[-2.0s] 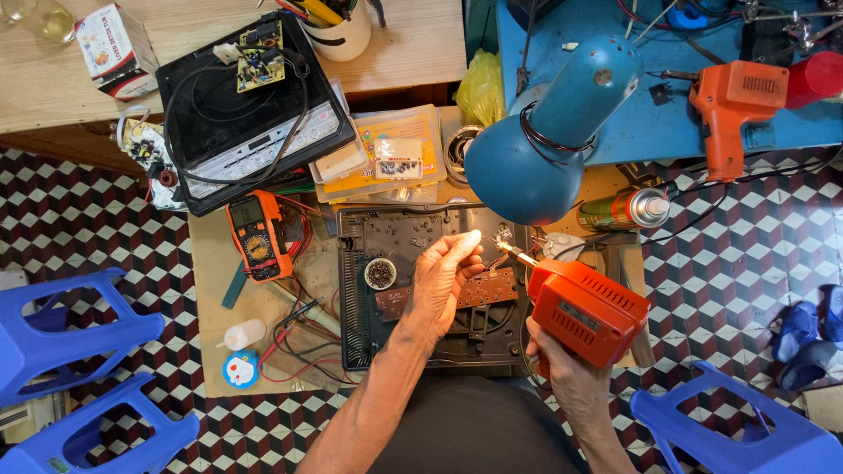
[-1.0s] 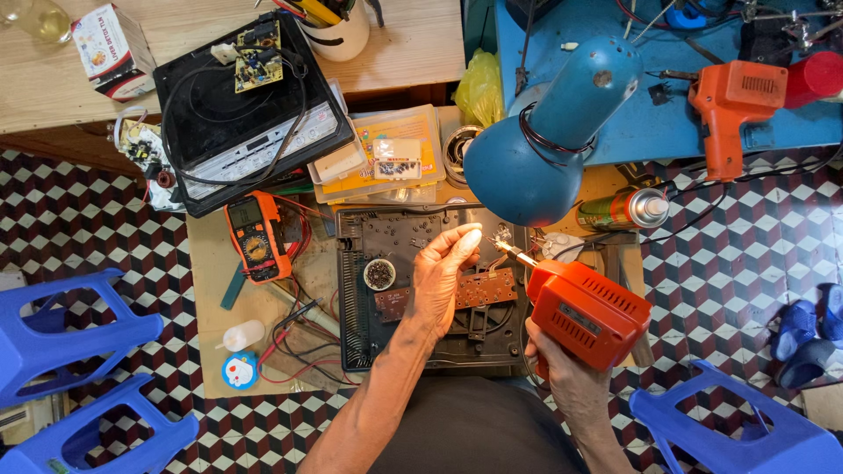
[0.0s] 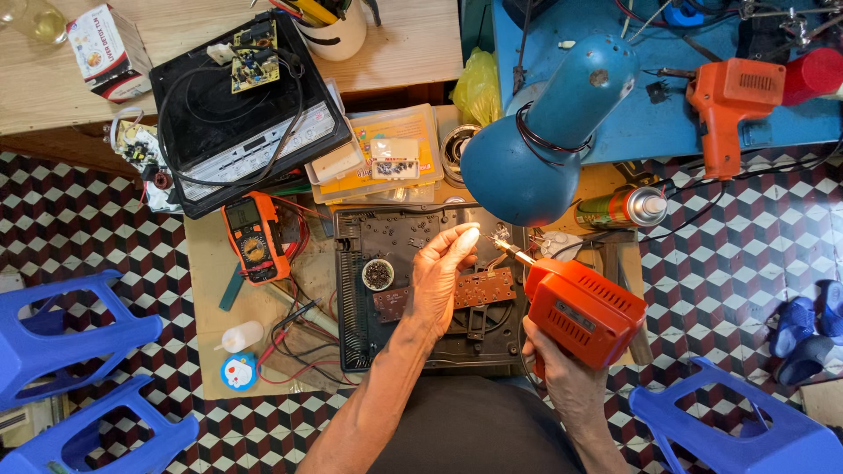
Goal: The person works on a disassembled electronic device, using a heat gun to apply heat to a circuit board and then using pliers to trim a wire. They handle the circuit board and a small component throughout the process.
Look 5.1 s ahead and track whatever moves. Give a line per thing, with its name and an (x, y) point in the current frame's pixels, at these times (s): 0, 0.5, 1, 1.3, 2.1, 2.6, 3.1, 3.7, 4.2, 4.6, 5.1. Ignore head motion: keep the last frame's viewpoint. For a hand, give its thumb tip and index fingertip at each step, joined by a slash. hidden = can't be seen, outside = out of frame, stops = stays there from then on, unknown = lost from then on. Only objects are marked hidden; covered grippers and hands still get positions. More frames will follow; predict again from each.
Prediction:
orange soldering gun with display: (581, 308) (583, 308) (577, 307) (576, 307) (574, 305) (573, 306) (640, 303) (642, 147) (618, 126) (638, 133) (638, 133)
tiny electronic component: (483, 232) (473, 228) (473, 231) (474, 232) (475, 232) (475, 233) (459, 234) (439, 254) (396, 256) hidden hidden
left hand: (470, 239)/(475, 231) (461, 234)/(463, 233) (463, 235)/(460, 235) (463, 235)/(460, 235) (466, 235)/(463, 235) (465, 237)/(463, 235) (447, 237)/(451, 237) (430, 254)/(435, 252) (387, 261)/(392, 256) (330, 268)/(336, 263) (317, 284)/(325, 278)
right hand: (523, 343)/(518, 327) (531, 344)/(521, 326) (529, 350)/(517, 328) (528, 347)/(516, 324) (524, 340)/(519, 323) (524, 340)/(521, 323) (579, 306)/(581, 300) (604, 142)/(600, 145) (590, 146)/(585, 174) (562, 325)/(556, 326) (547, 354)/(544, 355)

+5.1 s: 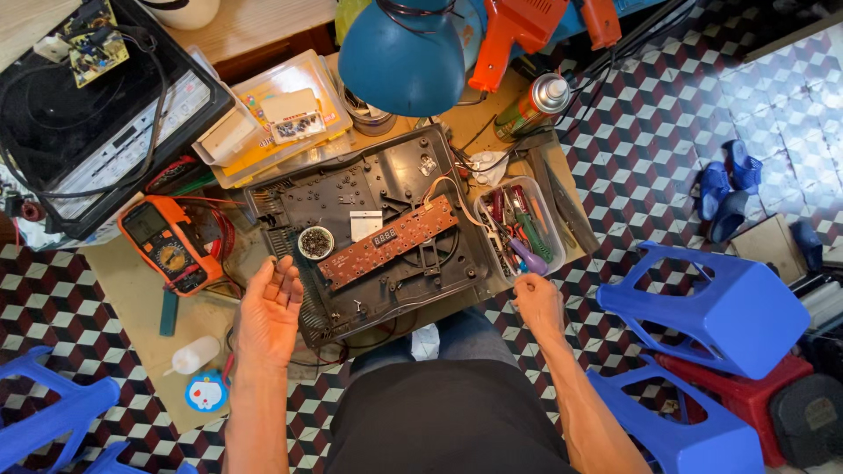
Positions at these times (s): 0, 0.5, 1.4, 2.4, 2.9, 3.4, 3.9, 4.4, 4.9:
left hand: (265, 268)/(273, 262) (265, 376)/(268, 368) (383, 437)/(382, 426) (365, 420)/(369, 406) (345, 311)/(357, 303) (362, 276)/(370, 274) (377, 290)/(379, 279) (417, 308)/(414, 300) (457, 300)/(455, 298)
right hand: (520, 282)/(518, 284) (533, 270)/(537, 256) (478, 238)/(466, 238) (491, 228)/(482, 222) (510, 229)/(521, 214) unknown

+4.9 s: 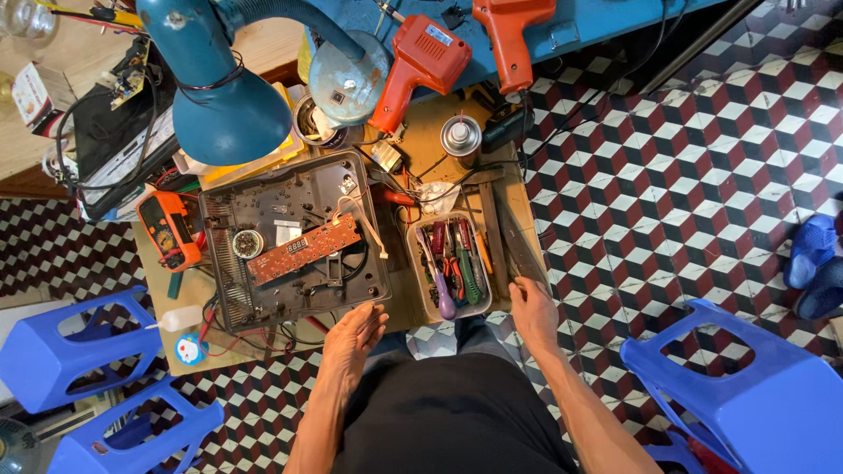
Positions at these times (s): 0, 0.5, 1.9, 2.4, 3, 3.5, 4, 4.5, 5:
red-handled scissors: hidden hidden hidden hidden (512, 238) (512, 238) (512, 238) (550, 242) (625, 245)
thin metal tweezers: hidden hidden hidden hidden (560, 239) (560, 239) (584, 247) (612, 256) (646, 267)
left hand: (364, 307)/(373, 306) (357, 324)/(367, 319) (503, 376)/(509, 374) (588, 353)/(589, 350) (592, 276)/(586, 276) (608, 253)/(597, 253) (601, 266)/(593, 267) (600, 261)/(596, 267) (634, 312)/(631, 315)
right hand: (511, 286)/(517, 278) (546, 296)/(544, 288) (650, 363)/(642, 352) (621, 351)/(612, 346) (596, 276)/(591, 278) (577, 238)/(586, 254) (581, 235)/(579, 237) (582, 241)/(574, 232) (639, 274)/(643, 279)

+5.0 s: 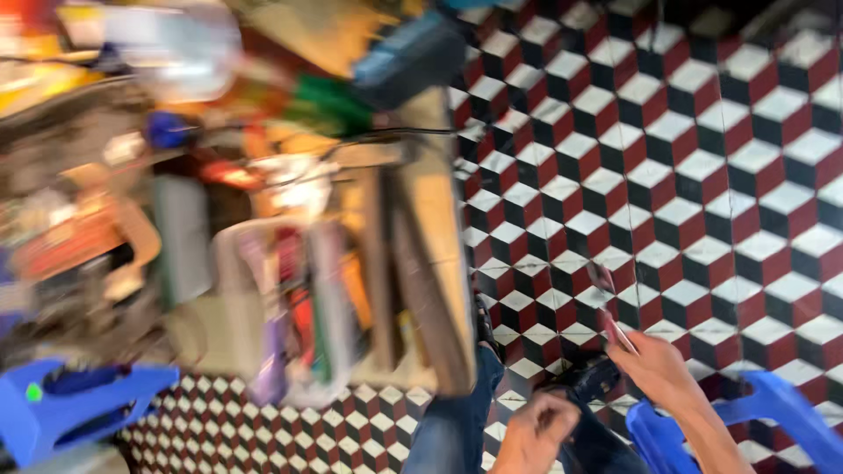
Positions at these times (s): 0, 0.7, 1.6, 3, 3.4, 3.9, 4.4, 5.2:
black plastic cooker casing with circuit board: (72, 224) (72, 224) (72, 224) (137, 225) (113, 264) (223, 438) (183, 428) (159, 258)
red-handled scissors: (605, 300) outside (305, 345) (279, 312) stops
thin metal tweezers: (623, 338) outside (321, 333) (318, 217) (309, 265) outside (368, 452) (337, 362)
left hand: (568, 407)/(566, 406) outside (259, 367)/(277, 360) (131, 216)/(153, 214) (108, 251)/(133, 249) (152, 382)/(175, 379) (141, 374)/(163, 371) (125, 249)/(144, 247)
right hand: (607, 348)/(614, 354) outside (309, 349)/(324, 367) (298, 228)/(304, 236) (285, 279)/(290, 288) outside (340, 463)/(344, 457) (267, 279)/(285, 280)

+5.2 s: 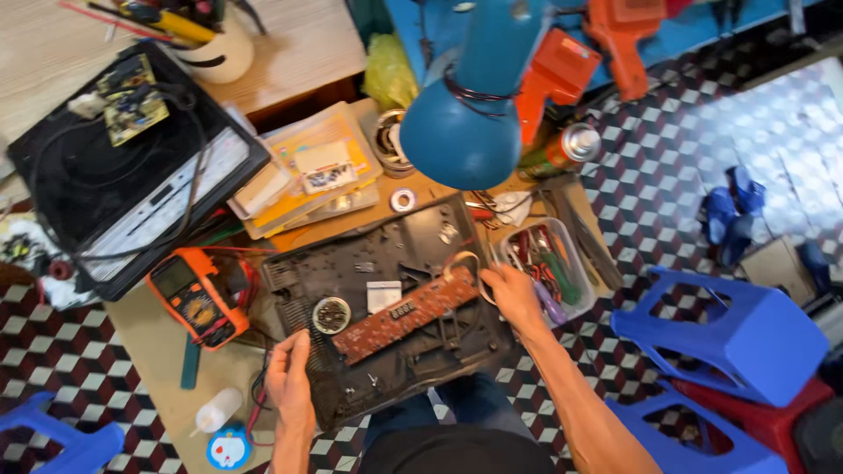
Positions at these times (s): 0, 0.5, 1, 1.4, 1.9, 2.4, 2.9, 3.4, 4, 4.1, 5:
tiny electronic component: hidden hidden hidden hidden (452, 246) (438, 210) (442, 205) (445, 208) stops
thin metal tweezers: (555, 303) (528, 274) hidden hidden hidden hidden hidden hidden hidden hidden hidden
needle-nose pliers with red and black handles: hidden hidden hidden hidden (554, 251) (621, 250) (484, 265) stops
left hand: (302, 340)/(305, 334) (266, 337)/(261, 334) (353, 331)/(348, 325) (416, 309)/(415, 301) (445, 262)/(447, 250) (426, 224)/(435, 214) (426, 216)/(438, 209) (435, 217)/(445, 210) stops
right hand: (486, 275)/(483, 275) (547, 274)/(539, 268) (554, 279)/(563, 267) (552, 277)/(556, 268) (551, 256)/(557, 251) (593, 259)/(581, 253) (494, 278)/(482, 288) (497, 269)/(488, 285) stops

